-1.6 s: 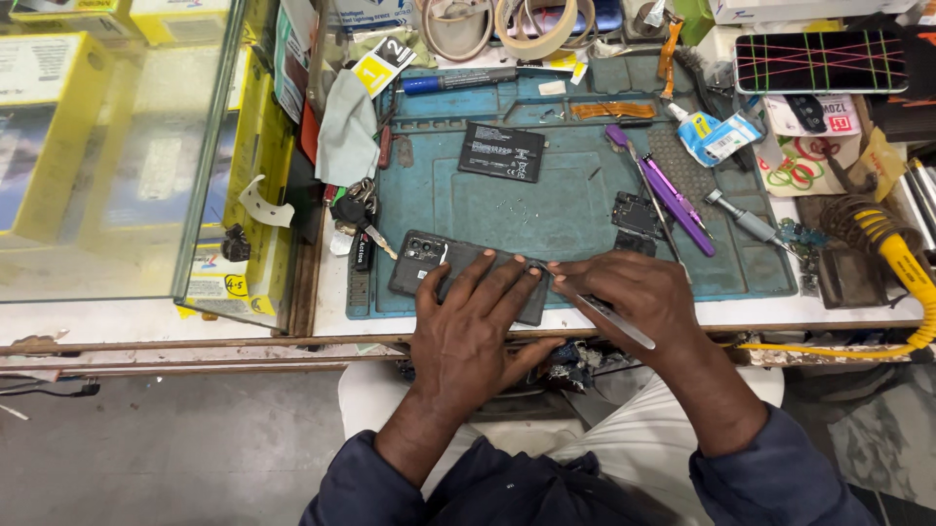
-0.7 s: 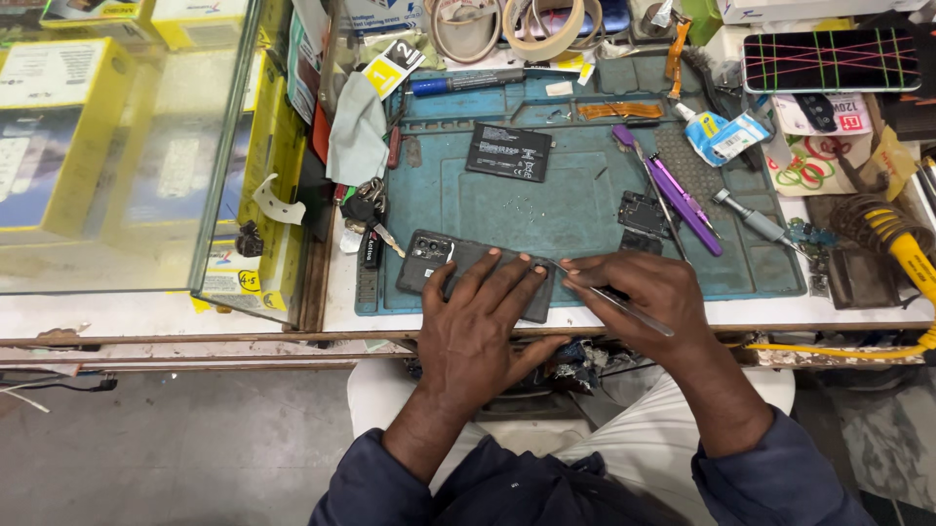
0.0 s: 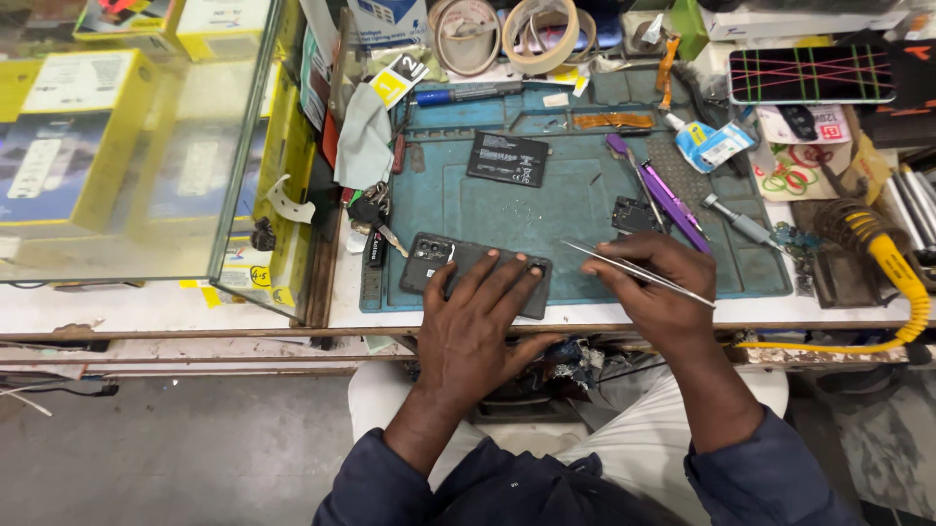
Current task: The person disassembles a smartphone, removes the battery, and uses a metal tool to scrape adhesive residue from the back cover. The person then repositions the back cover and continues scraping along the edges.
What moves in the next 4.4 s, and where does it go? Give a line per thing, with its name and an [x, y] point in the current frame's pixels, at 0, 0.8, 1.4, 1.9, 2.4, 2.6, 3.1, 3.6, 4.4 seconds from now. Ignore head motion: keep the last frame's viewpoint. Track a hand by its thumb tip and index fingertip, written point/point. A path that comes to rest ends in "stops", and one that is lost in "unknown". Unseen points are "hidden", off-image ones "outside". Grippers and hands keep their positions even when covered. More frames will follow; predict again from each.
dark gray smartphone: [475, 275] [448, 298] [456, 308] stops
metal tweezers: [641, 273] [645, 297] [582, 332] [536, 358] [530, 356] [529, 356] [522, 358] stops
left hand: [554, 341]/[536, 272] [479, 355]/[487, 339] [467, 369]/[458, 351] [460, 368]/[424, 308] [460, 370]/[419, 303] stops
right hand: [592, 269]/[603, 251] [632, 331]/[671, 225] [591, 352]/[589, 303] [555, 369]/[543, 348] [550, 368]/[537, 346] [549, 366]/[532, 344] [542, 366]/[531, 350] [546, 368]/[525, 345] [539, 366]/[529, 351]

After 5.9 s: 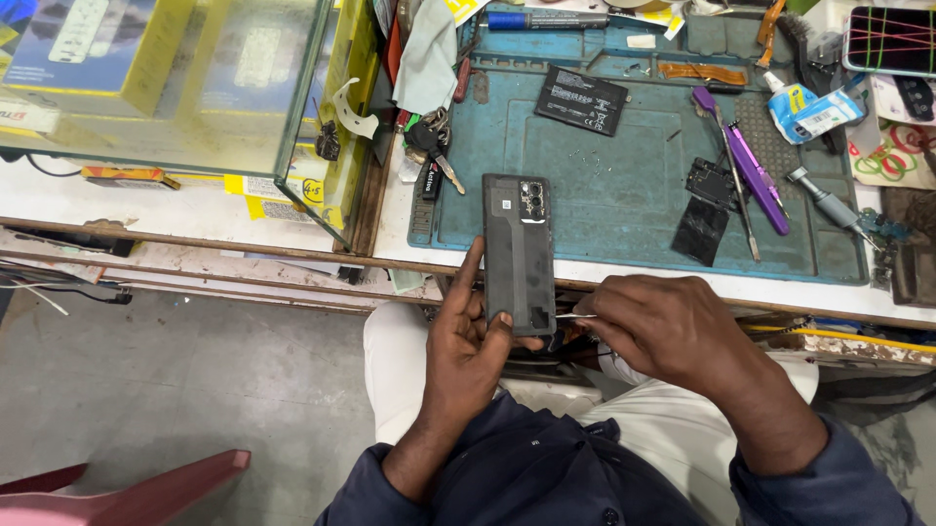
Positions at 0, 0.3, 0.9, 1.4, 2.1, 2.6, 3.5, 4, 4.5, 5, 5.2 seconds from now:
left hand: [503, 320]/[475, 242] [506, 322]/[475, 243] [509, 322]/[476, 244] [508, 320]/[491, 254] [507, 319]/[496, 263] [516, 316]/[511, 273] stops

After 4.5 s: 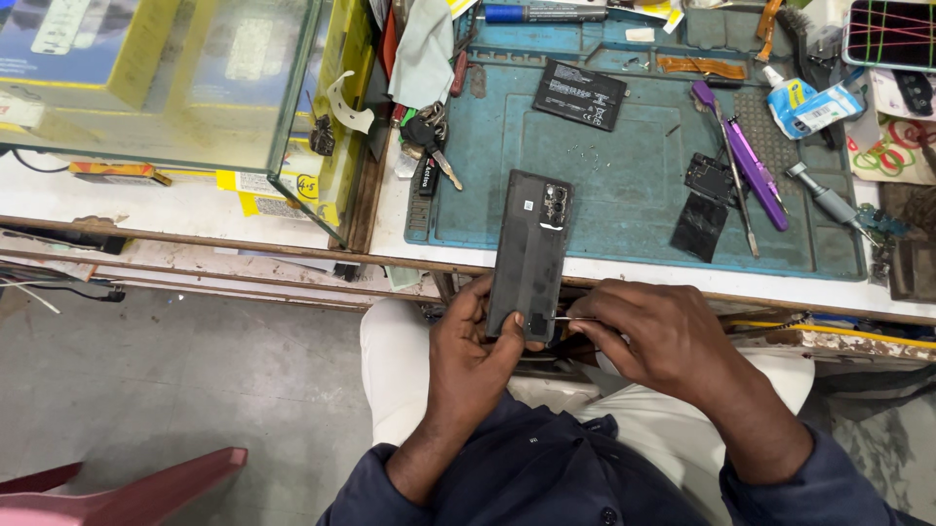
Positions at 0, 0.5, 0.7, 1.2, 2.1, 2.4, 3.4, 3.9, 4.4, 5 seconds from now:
left hand: [519, 317]/[511, 274] [519, 317]/[510, 271] [520, 317]/[509, 272] [523, 316]/[518, 277] [534, 318]/[537, 331] [534, 318]/[537, 329] stops

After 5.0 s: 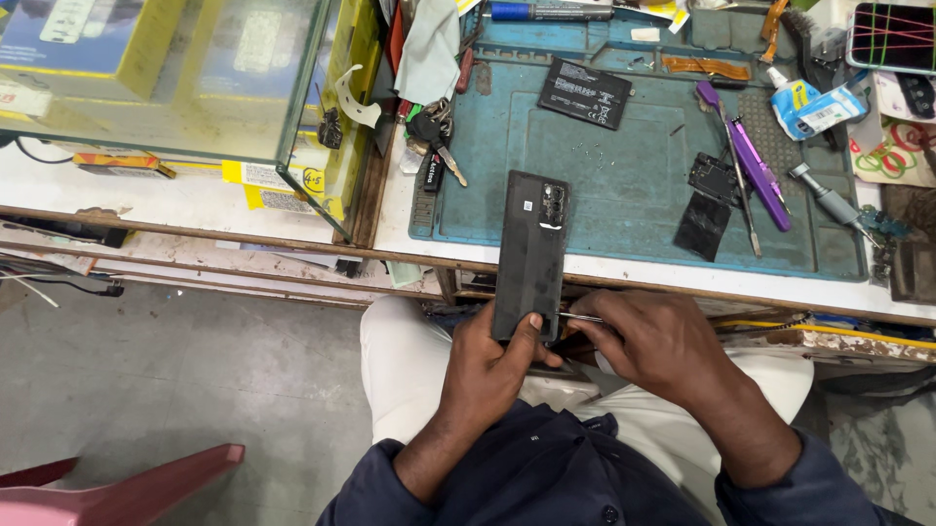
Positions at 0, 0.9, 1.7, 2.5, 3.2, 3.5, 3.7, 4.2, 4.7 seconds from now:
metal tweezers: [585, 317] [582, 316] [567, 312] stops
right hand: [581, 333]/[586, 312] [578, 328]/[587, 311] [581, 324]/[586, 310] [584, 329]/[584, 311] [580, 325]/[589, 313] [584, 322]/[582, 310] [582, 326]/[579, 307] [589, 329]/[581, 305] [593, 315]/[580, 300]

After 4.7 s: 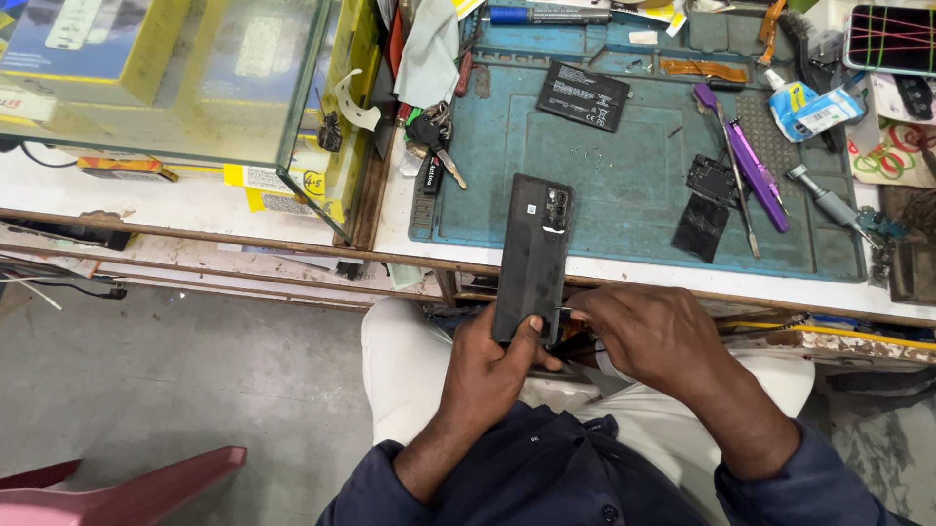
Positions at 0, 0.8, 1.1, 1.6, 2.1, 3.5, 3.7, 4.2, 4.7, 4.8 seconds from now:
left hand: [537, 319]/[541, 325] [537, 320]/[543, 323] [538, 320]/[542, 325] [538, 321]/[542, 326] [547, 330]/[551, 323] [542, 326]/[556, 313] [543, 326]/[556, 310] [544, 328]/[557, 319] [545, 326]/[559, 307] [545, 326]/[558, 306]
right hand: [592, 315]/[579, 299] [580, 314]/[585, 305] [579, 322]/[589, 301] [585, 315]/[589, 302] [585, 315]/[585, 301] [572, 320]/[577, 307] [571, 318]/[577, 305] [578, 320]/[573, 304] stops

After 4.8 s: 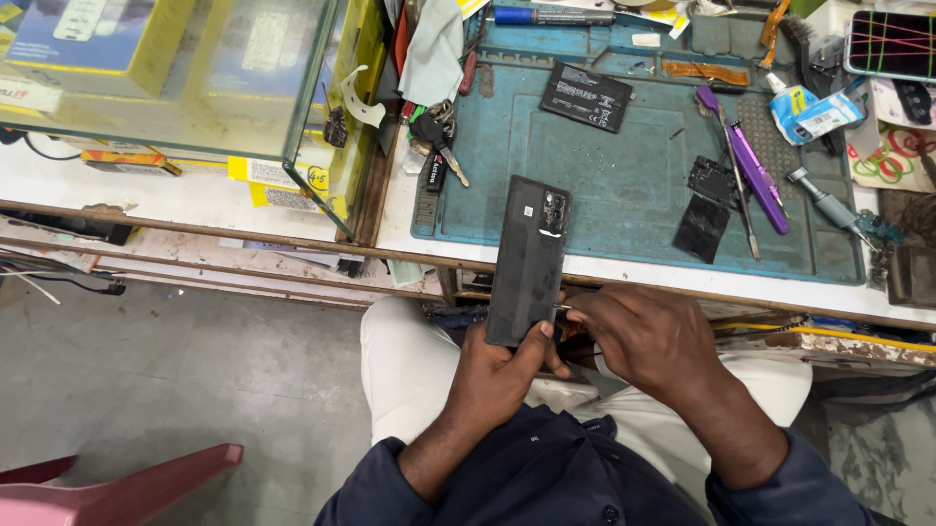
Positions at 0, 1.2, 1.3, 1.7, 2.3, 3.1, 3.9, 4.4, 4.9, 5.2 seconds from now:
metal tweezers: [566, 308] [567, 308] [567, 308] [570, 308] [587, 299] [627, 288] [689, 285] [725, 267] [720, 291] [790, 291]
left hand: [548, 326]/[562, 306] [550, 329]/[563, 311] [549, 330]/[561, 323] [549, 331]/[557, 341] [549, 331]/[563, 316] [549, 331]/[565, 306] [541, 325]/[552, 304] [520, 311]/[546, 295] [503, 303]/[539, 314] [550, 310]/[568, 315]
right hand: [584, 321]/[581, 305] [585, 313]/[591, 308] [584, 316]/[596, 309] [591, 323]/[586, 304] [602, 308]/[603, 295] [638, 277]/[629, 274] [672, 282]/[669, 271] [714, 268]/[720, 241] [723, 262]/[718, 234] [748, 257]/[753, 218]

